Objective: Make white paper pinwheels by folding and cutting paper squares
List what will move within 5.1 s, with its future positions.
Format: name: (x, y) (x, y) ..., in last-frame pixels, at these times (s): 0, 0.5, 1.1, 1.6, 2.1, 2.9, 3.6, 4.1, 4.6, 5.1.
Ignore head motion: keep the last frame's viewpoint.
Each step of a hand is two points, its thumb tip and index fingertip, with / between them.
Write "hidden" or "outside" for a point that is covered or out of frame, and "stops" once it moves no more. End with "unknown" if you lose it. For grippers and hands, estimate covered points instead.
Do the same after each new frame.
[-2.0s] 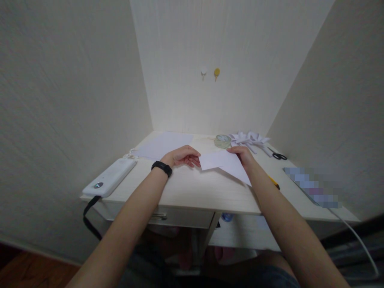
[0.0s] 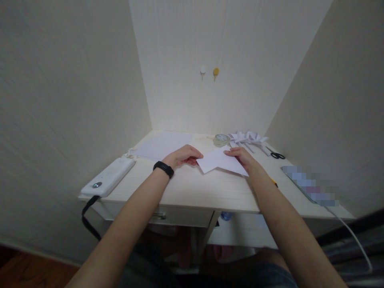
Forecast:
white folded paper sheet: (221, 161) (221, 160) (207, 152) (208, 153) (204, 157) (208, 168) (209, 174) stops
yellow utility knife: (273, 182) (266, 176) (259, 172) (250, 165) (237, 172) (235, 178) (239, 182) stops
left hand: (203, 158)/(202, 159) (201, 144)/(201, 150) (205, 153)/(202, 153) (207, 160)/(206, 159) (203, 164)/(203, 163) (217, 183)/(220, 170) (217, 179)/(217, 168) (212, 175)/(214, 165) (209, 177)/(210, 167) (207, 177)/(210, 167)
right hand: (225, 154)/(227, 154) (225, 151)/(226, 154) (250, 157)/(252, 154) (250, 168)/(251, 168) (238, 176)/(234, 170) (238, 180)/(231, 175) (229, 184)/(225, 178) (225, 183)/(224, 181) stops

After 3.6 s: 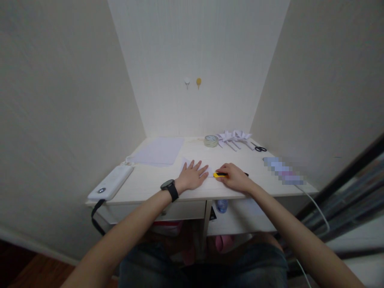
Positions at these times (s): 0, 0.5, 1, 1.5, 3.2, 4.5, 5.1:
yellow utility knife: (226, 174) (225, 175) (224, 175) (223, 175) (227, 174) (233, 171) (228, 172)
left hand: (208, 174)/(208, 166) (202, 172)/(204, 163) (200, 174)/(201, 165) (199, 173)/(201, 166) (191, 178)/(190, 180) (199, 176)/(194, 182) (204, 179)/(204, 167)
right hand: (218, 178)/(215, 173) (215, 177)/(214, 176) (212, 177)/(214, 176) (213, 178)/(214, 176) (219, 179)/(218, 175) (224, 169)/(223, 168) (218, 173)/(216, 170)

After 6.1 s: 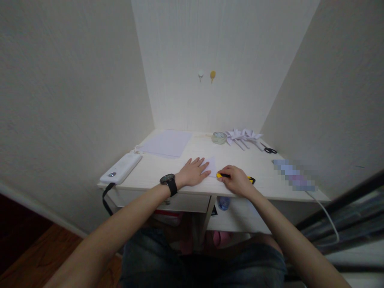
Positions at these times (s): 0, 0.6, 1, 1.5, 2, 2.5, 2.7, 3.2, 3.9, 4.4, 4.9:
white folded paper sheet: (209, 166) (209, 166) (209, 166) (209, 166) (209, 166) (209, 166) (209, 166) (209, 167) (203, 148) (195, 151) (205, 153)
white paper strip: hidden hidden hidden hidden hidden hidden hidden hidden (200, 174) (206, 177) (216, 172)
yellow utility knife: (231, 177) (231, 177) (233, 178) (231, 176) (227, 173) (238, 171) (248, 167) (255, 172) (254, 168) stops
left hand: (210, 173)/(209, 163) (210, 173)/(209, 163) (205, 170)/(208, 164) (203, 171)/(208, 165) (202, 172)/(207, 165) (206, 175)/(207, 165) (206, 175)/(206, 165) (204, 177)/(209, 166) (198, 151)/(197, 147) (190, 155)/(192, 151) (204, 160)/(203, 157)
right hand: (220, 177)/(216, 175) (220, 177)/(214, 173) (221, 178)/(215, 176) (221, 177)/(219, 175) (220, 177)/(217, 175) (234, 176)/(230, 174) (241, 167)/(241, 166) (245, 162)/(250, 165) (215, 166)/(213, 163) (216, 180)/(214, 169) (225, 172)/(226, 171)

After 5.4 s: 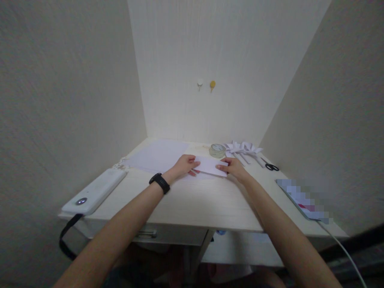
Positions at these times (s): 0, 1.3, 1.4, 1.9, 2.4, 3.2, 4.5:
white paper strip: (210, 166) (201, 159) (202, 160) (202, 161) (204, 160) (205, 162) (202, 166)
left hand: (204, 164)/(198, 164) (195, 153)/(194, 162) (196, 153)/(195, 161) (194, 162)/(196, 161) (200, 169)/(201, 162) (203, 162)/(201, 163) (200, 159)/(200, 157)
right hand: (215, 166)/(219, 164) (213, 157)/(214, 156) (212, 160)/(211, 159) (210, 167)/(211, 162) (211, 168)/(211, 163) (210, 162)/(213, 162) (213, 168)/(215, 165)

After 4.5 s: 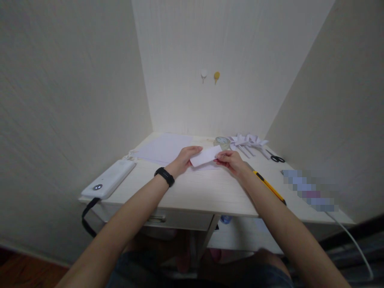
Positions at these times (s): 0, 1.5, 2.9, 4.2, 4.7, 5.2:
white paper strip: (206, 156) (209, 162) stops
left hand: (204, 149)/(204, 148) (203, 156)/(202, 156) (204, 159)/(206, 155) (204, 160)/(205, 157) (205, 158)/(202, 163) (203, 159)/(204, 157)
right hand: (217, 158)/(219, 156) (215, 158)/(216, 158) (215, 161)/(212, 155) (211, 157)/(210, 159) stops

